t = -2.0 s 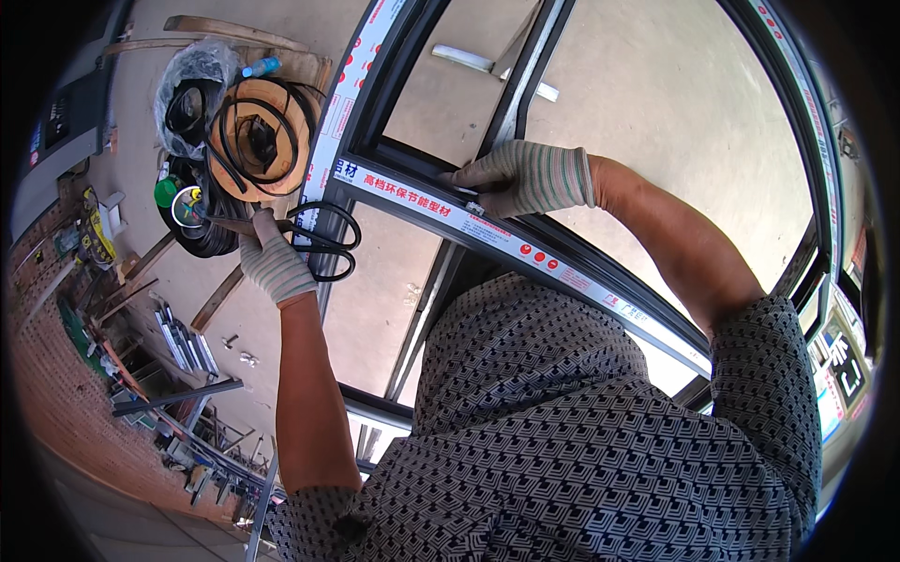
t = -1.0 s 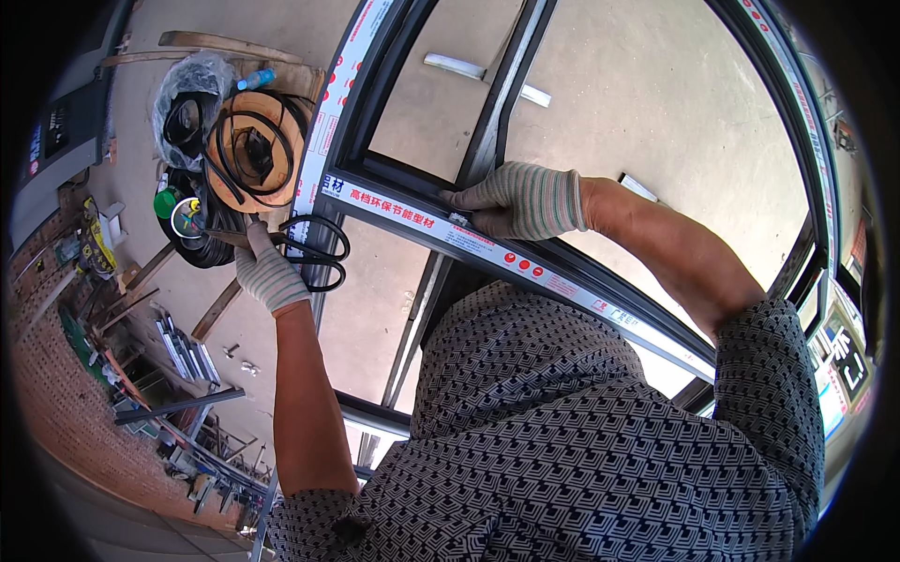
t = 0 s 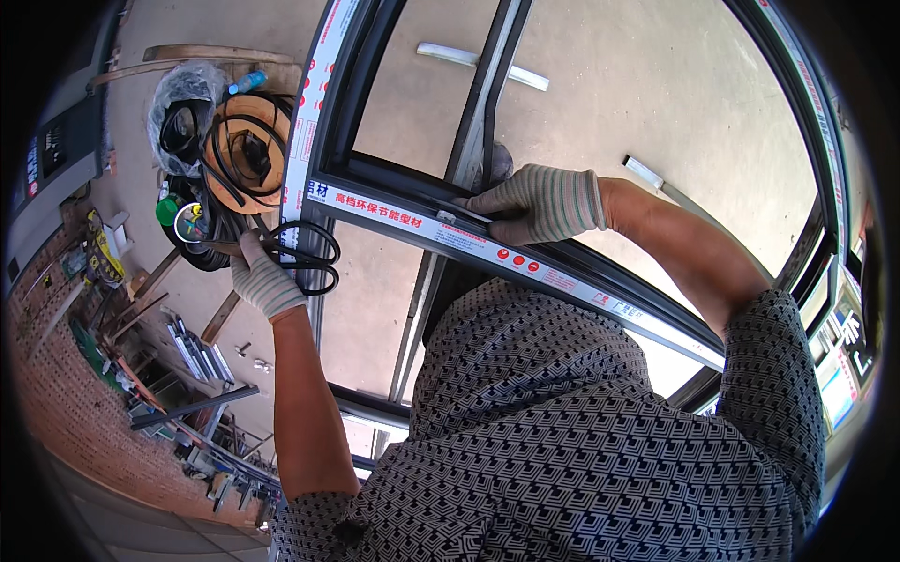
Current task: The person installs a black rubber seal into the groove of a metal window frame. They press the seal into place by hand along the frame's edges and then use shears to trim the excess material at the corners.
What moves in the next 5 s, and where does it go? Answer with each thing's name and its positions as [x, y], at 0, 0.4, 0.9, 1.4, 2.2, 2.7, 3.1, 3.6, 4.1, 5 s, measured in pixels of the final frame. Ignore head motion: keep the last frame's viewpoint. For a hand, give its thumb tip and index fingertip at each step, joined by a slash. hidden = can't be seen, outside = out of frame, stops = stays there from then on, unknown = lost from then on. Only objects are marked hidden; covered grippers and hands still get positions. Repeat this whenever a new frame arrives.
right hand: [495, 235]/[457, 211] [519, 242]/[483, 226] [491, 226]/[469, 209] [466, 211]/[468, 208] [472, 208]/[441, 196] [477, 216]/[440, 195] [479, 222]/[435, 195] [494, 231]/[437, 195] [393, 192]/[373, 185] [625, 293]/[604, 275]

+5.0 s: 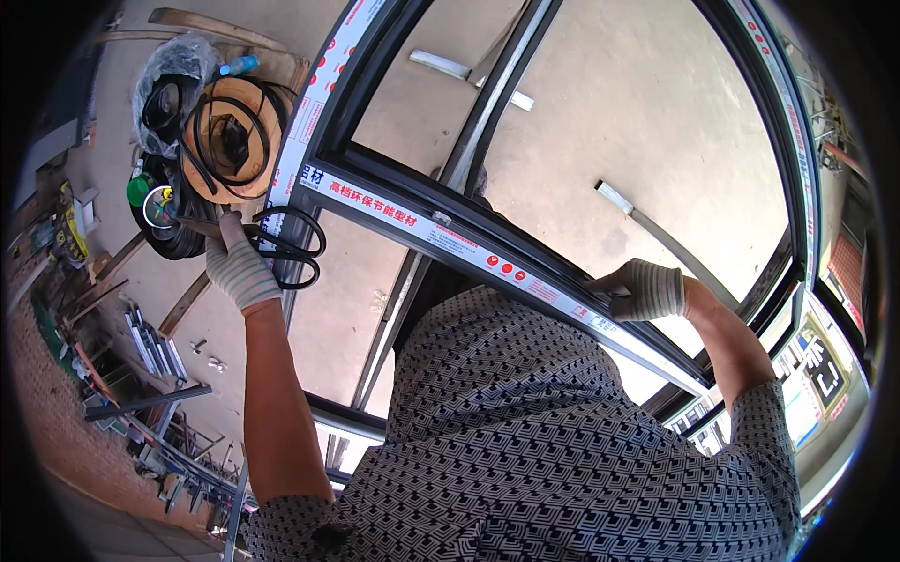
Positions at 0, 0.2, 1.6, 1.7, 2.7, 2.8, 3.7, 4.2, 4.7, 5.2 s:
large shears with black loop handles: [252, 237] [256, 233] [275, 223] [274, 223] [234, 223] [236, 214] [202, 193] [204, 207] [231, 237] [468, 282]
left hand: [225, 211]/[230, 212] [227, 206]/[230, 207] [238, 201]/[245, 204] [238, 200]/[246, 202] [195, 215]/[219, 201] [195, 203]/[217, 191] [171, 181]/[187, 185] [159, 212]/[174, 202] [190, 242]/[208, 231] [433, 268]/[445, 243]
right hand: [600, 307]/[579, 290] [576, 275]/[565, 273] [338, 144]/[354, 134] [339, 142]/[355, 132] [415, 223]/[431, 187] [426, 235]/[449, 203] [556, 319]/[573, 283] [639, 357]/[658, 342] [664, 372]/[680, 358] [658, 347]/[686, 328]

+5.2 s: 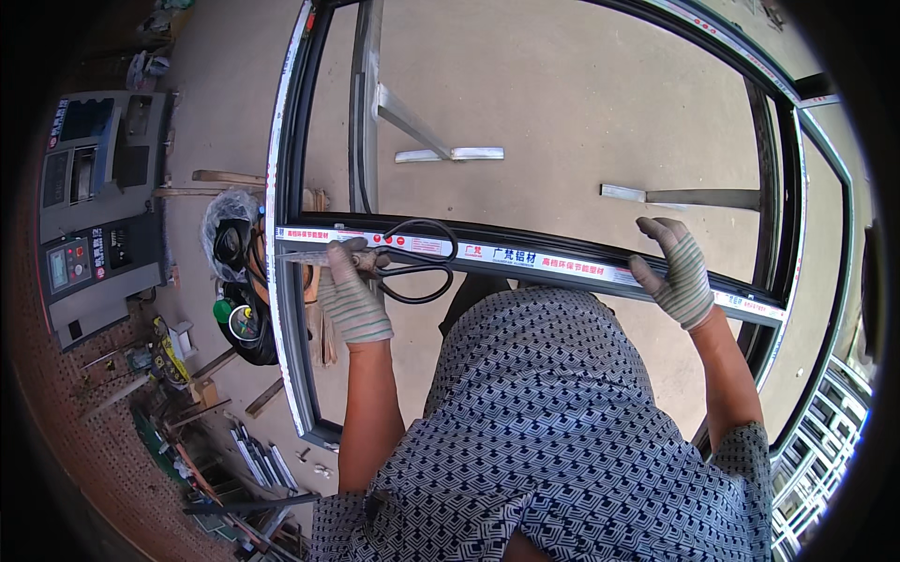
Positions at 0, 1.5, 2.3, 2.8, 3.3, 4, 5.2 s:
large shears with black loop handles: [373, 260] [397, 184] [387, 190] stops
left hand: [327, 247]/[351, 241] [279, 293]/[296, 297] [281, 300]/[295, 304] stops
right hand: [635, 267]/[645, 223] [401, 197]/[425, 187] [385, 206]/[419, 184] [386, 203]/[419, 181] [386, 207]/[413, 184] stops

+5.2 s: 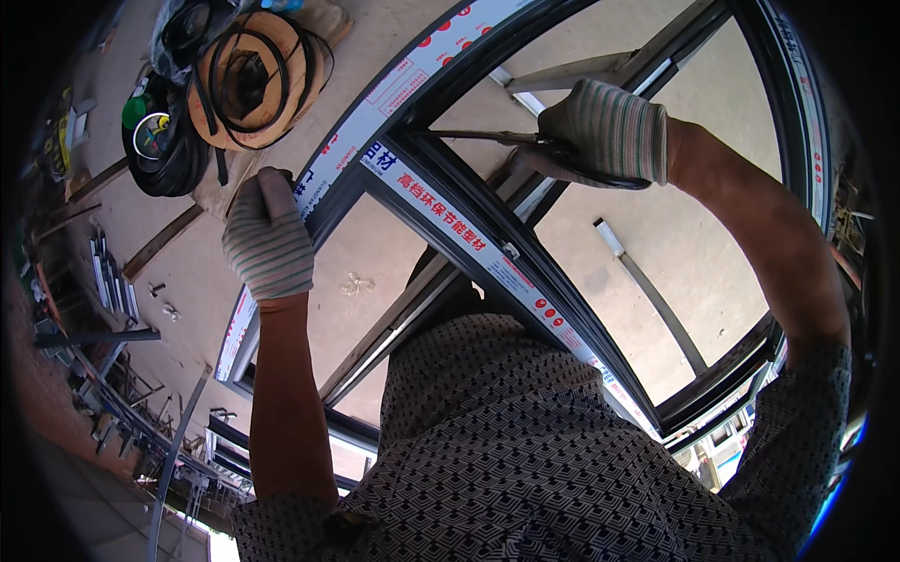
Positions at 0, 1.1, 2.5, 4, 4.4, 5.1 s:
large shears with black loop handles: [541, 143] [539, 175] [739, 38] [743, 29] [755, 29] [746, 27]
left hand: [267, 169]/[282, 177] [269, 166]/[283, 176] [421, 64]/[383, 49] [417, 76]/[376, 58] [412, 80]/[373, 57] [423, 71]/[379, 58]
right hand: [525, 158]/[571, 157] [534, 191]/[555, 193] [743, 14]/[709, 46] [746, 13]/[718, 35] [754, 7]/[737, 34] [752, 10]/[725, 16]

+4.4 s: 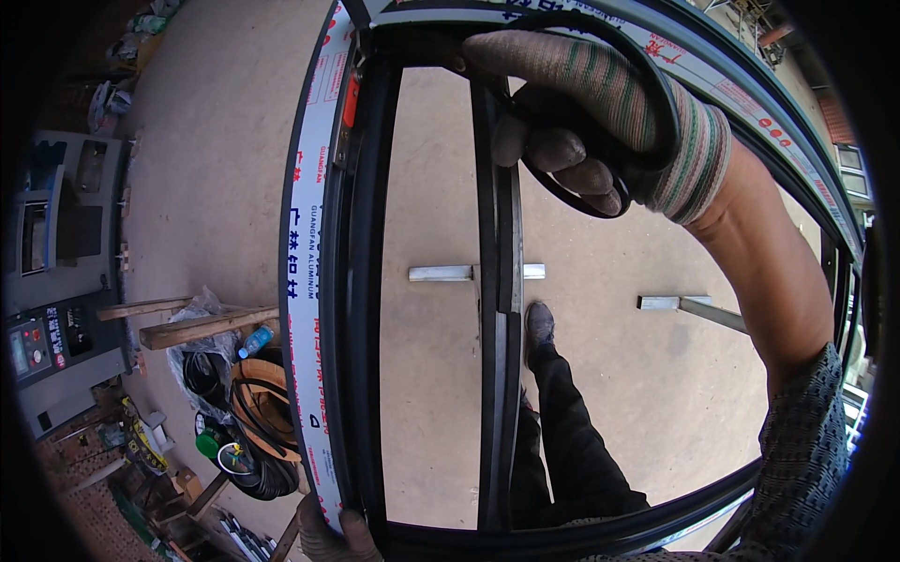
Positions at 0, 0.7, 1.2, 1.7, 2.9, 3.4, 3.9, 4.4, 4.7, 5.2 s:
large shears with black loop handles: [520, 87] [515, 97] [520, 98] [522, 82] [518, 125] [514, 134] [495, 136] [509, 125] [508, 122] [512, 107]
right hand: [476, 47]/[518, 148] [477, 66]/[489, 118] [489, 62]/[473, 105] [456, 32]/[526, 134] [464, 110]/[510, 181] [471, 100]/[515, 193] [453, 112]/[490, 194] [468, 121]/[508, 158] [449, 134]/[502, 184] [446, 113]/[509, 165]

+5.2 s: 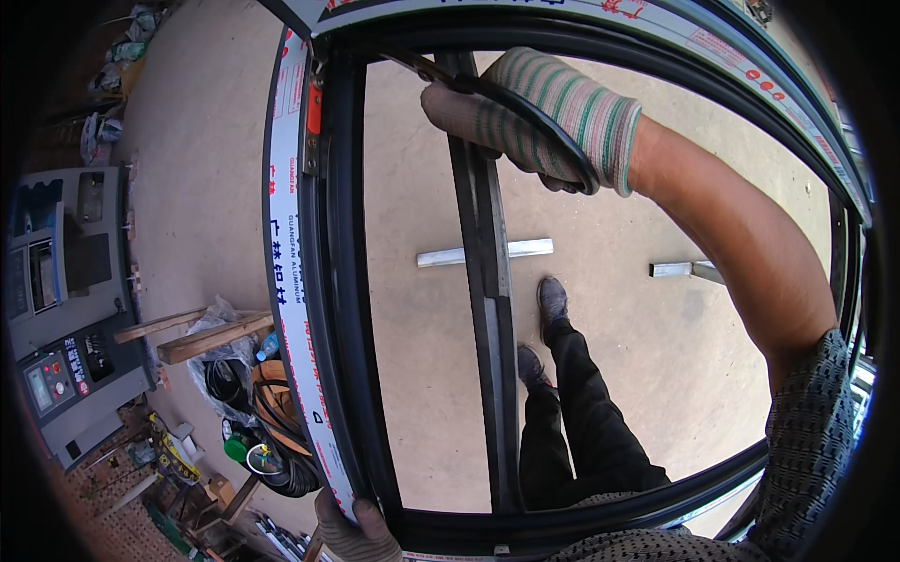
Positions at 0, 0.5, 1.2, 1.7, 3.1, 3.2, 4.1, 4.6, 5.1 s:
large shears with black loop handles: [475, 90] [487, 89] [488, 109] [471, 100] [470, 96] [467, 97] [436, 94] stops
right hand: [406, 108]/[483, 149] [446, 93]/[459, 101] [442, 114]/[492, 156] [424, 83]/[465, 129] [420, 92]/[491, 148] [417, 94]/[487, 149] [367, 99]/[424, 139] [358, 105]/[432, 143] [374, 99]/[437, 152]

